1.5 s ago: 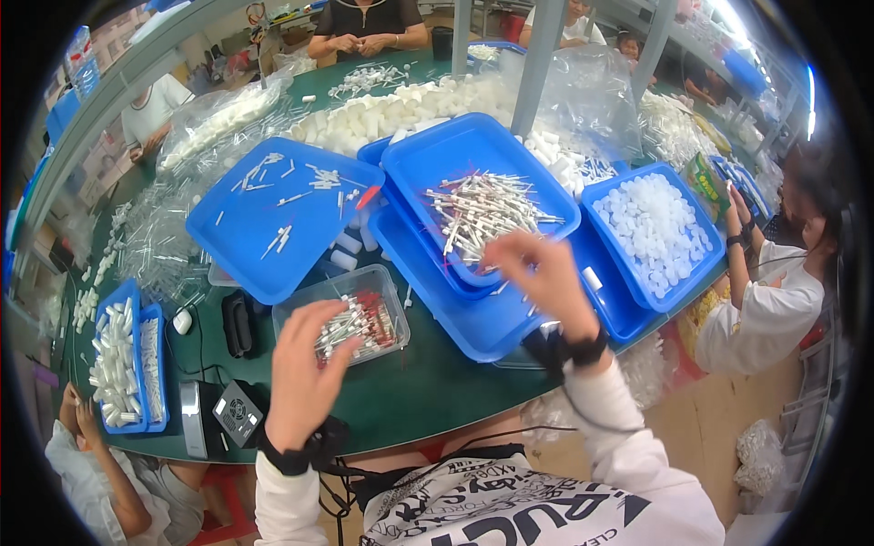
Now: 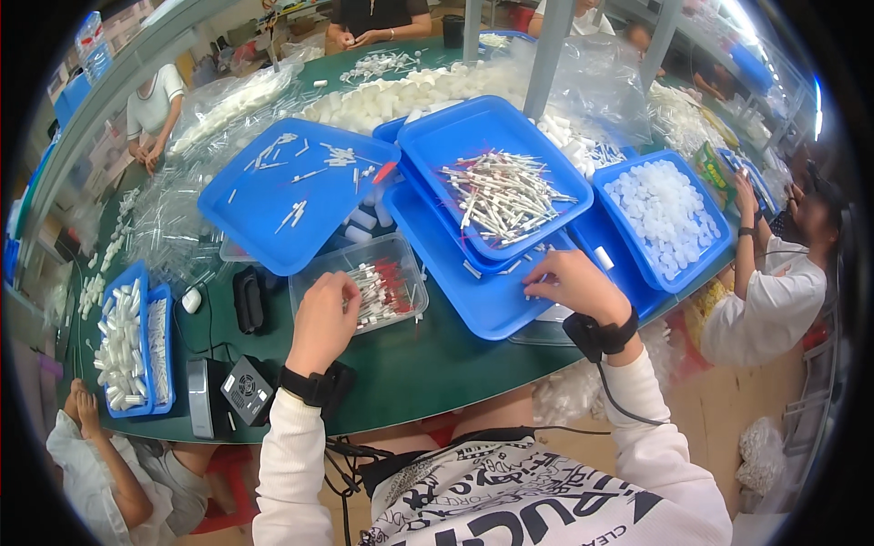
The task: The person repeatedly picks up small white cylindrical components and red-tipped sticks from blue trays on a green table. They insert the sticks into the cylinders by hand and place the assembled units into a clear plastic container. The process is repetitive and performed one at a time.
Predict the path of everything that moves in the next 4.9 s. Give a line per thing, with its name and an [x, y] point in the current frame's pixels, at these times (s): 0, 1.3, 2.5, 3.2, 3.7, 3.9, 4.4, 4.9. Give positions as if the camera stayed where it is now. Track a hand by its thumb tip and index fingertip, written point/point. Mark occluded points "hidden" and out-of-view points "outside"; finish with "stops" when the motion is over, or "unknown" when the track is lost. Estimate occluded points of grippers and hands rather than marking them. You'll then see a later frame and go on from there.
red-tipped stick with white collar: hidden [417, 314] [469, 363] [462, 368] [441, 363] [437, 373] [401, 404] [416, 330]
small white cylindrical tube: hidden hidden [500, 356] [487, 362] [465, 359] [463, 367] [414, 401] [425, 333]
left hand: [354, 297]/[350, 292] [386, 332]/[406, 315] [435, 377]/[455, 360] [428, 380]/[448, 362] [431, 382]/[441, 358] [418, 383]/[426, 366] [387, 406]/[402, 383] [379, 385]/[371, 329]
right hand: [534, 292]/[530, 284] [531, 275]/[536, 267] [498, 363]/[482, 354] [490, 360]/[470, 361] [472, 363]/[475, 354] [467, 369]/[472, 359] [415, 405]/[421, 391] [444, 339]/[437, 326]

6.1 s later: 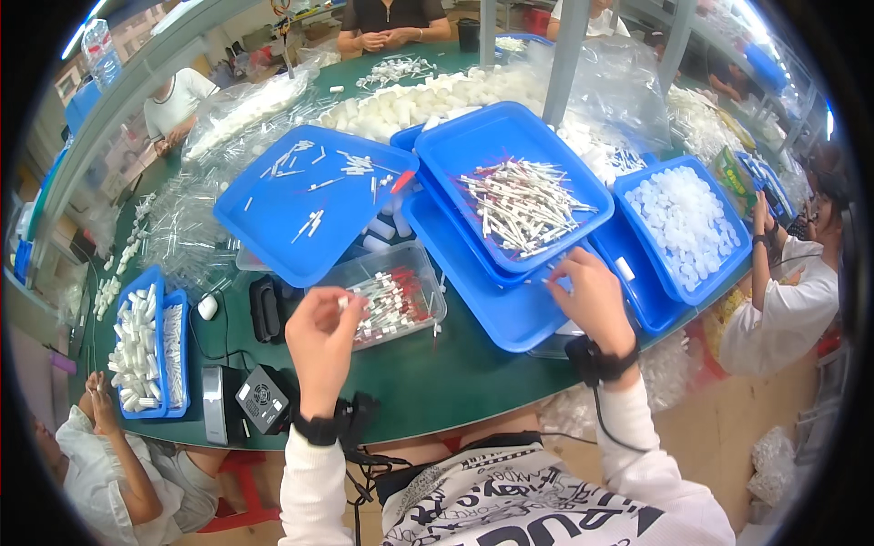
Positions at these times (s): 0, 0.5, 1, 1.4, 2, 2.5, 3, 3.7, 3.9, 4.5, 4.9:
red-tipped stick with white collar: [344, 302] [429, 391] [444, 392] [455, 413] [498, 194] hidden hidden hidden hidden hidden hidden
small white cylindrical tube: [545, 281] [481, 384] [458, 388] [470, 408] [514, 194] hidden hidden hidden hidden hidden hidden
red-tipped stick with white collar: hidden hidden hidden hidden hidden hidden [368, 295] [439, 385] [457, 386] [438, 381] [443, 400]
small white cylindrical tube: hidden hidden hidden hidden hidden hidden [564, 301] [498, 349] [494, 373] [459, 376] [457, 366]
left hand: [358, 303]/[352, 301] [417, 399]/[415, 384] [444, 403]/[441, 393] [439, 412]/[444, 406] [375, 301]/[373, 293] [365, 305]/[367, 293] [361, 298]/[366, 292] [427, 392]/[438, 371] [438, 397]/[447, 385] [440, 396]/[446, 380] [435, 400]/[442, 387]
right hand: [553, 284]/[557, 278] [487, 386]/[464, 375] [482, 396]/[465, 379] [479, 415]/[463, 393] [503, 202]/[502, 189] [581, 282]/[579, 275] [555, 312]/[557, 303] [508, 349]/[501, 335] [492, 382]/[472, 367] [475, 387]/[470, 373] [465, 397]/[466, 384]

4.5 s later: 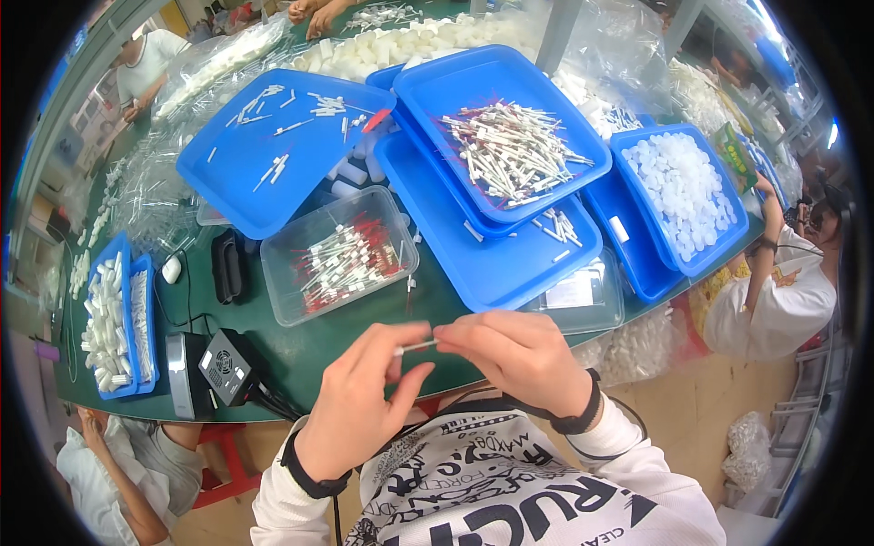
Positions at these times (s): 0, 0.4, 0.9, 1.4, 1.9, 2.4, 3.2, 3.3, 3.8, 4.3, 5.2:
red-tipped stick with white collar: [412, 347] [418, 369] [402, 330] hidden hidden hidden hidden hidden hidden hidden hidden
small white cylindrical tube: [437, 341] [435, 330] [433, 315] hidden hidden hidden hidden hidden hidden hidden hidden
red-tipped stick with white collar: hidden hidden hidden hidden hidden [427, 368] [411, 362] [408, 367] [409, 398] hidden hidden
small white cylindrical tube: hidden hidden hidden hidden [542, 232] [446, 367] [447, 353] [446, 358] [432, 393] hidden hidden
left hand: [415, 364]/[422, 345] [409, 369]/[418, 355] [398, 334]/[384, 312] [336, 269]/[334, 247] [329, 259]/[328, 248] [404, 375]/[416, 355] [399, 374]/[390, 335] [395, 381]/[386, 345] [397, 392]/[410, 348] [347, 289]/[339, 244] [310, 249]/[297, 243]
right hand: [455, 354]/[450, 338] [443, 366]/[446, 352] [426, 357]/[416, 297] [506, 126]/[516, 121] [558, 243]/[560, 237] [457, 373]/[442, 351] [450, 359]/[450, 343] [448, 365]/[449, 350] [432, 402]/[431, 377] [484, 193]/[481, 179] [561, 261]/[557, 251]

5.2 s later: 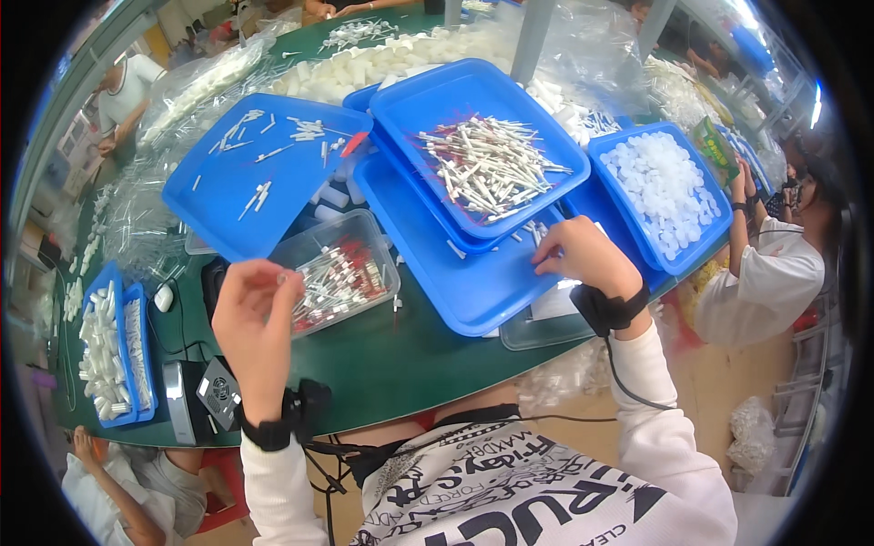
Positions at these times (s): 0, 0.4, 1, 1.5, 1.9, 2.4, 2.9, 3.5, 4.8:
red-tipped stick with white collar: [284, 278] [367, 395] [414, 396] [411, 386] [410, 375] [467, 103] stops
small white cylindrical tube: hidden [444, 383] [430, 394] [457, 256] [471, 173] [482, 105] stops
red-tipped stick with white collar: hidden hidden hidden hidden hidden hidden [301, 284] hidden [392, 352]
small white cylindrical tube: hidden hidden hidden hidden hidden hidden hidden [525, 231] [423, 344]
left hand: [294, 276]/[282, 271] [351, 403]/[319, 394] [399, 416]/[388, 400] [400, 399]/[402, 395] [421, 407]/[424, 373] [318, 297]/[316, 280] [314, 279]/[302, 272] [340, 345]/[362, 324] [384, 372]/[382, 346]
right hand: [544, 270]/[540, 260] [459, 374]/[446, 349] [445, 395]/[426, 378] [436, 395]/[423, 375] [429, 374]/[390, 346] [500, 91]/[508, 83] [552, 242]/[555, 236] [539, 249]/[530, 227] [435, 354]/[426, 334]

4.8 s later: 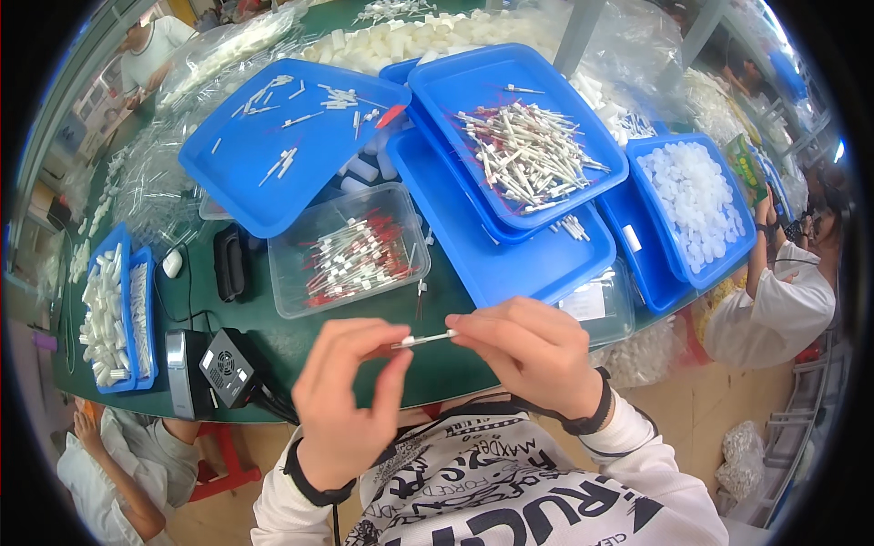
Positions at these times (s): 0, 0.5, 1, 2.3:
red-tipped stick with white collar: [418, 340] [429, 369] [435, 379] hidden
small white cylindrical tube: [451, 333] [456, 365] hidden hidden
left hand: [406, 360]/[408, 333] [402, 375]/[412, 361] [416, 380]/[422, 372] [367, 342]/[391, 310]
right hand: [462, 345]/[456, 323] [469, 373]/[456, 350] [464, 384]/[450, 359] [570, 237]/[574, 232]

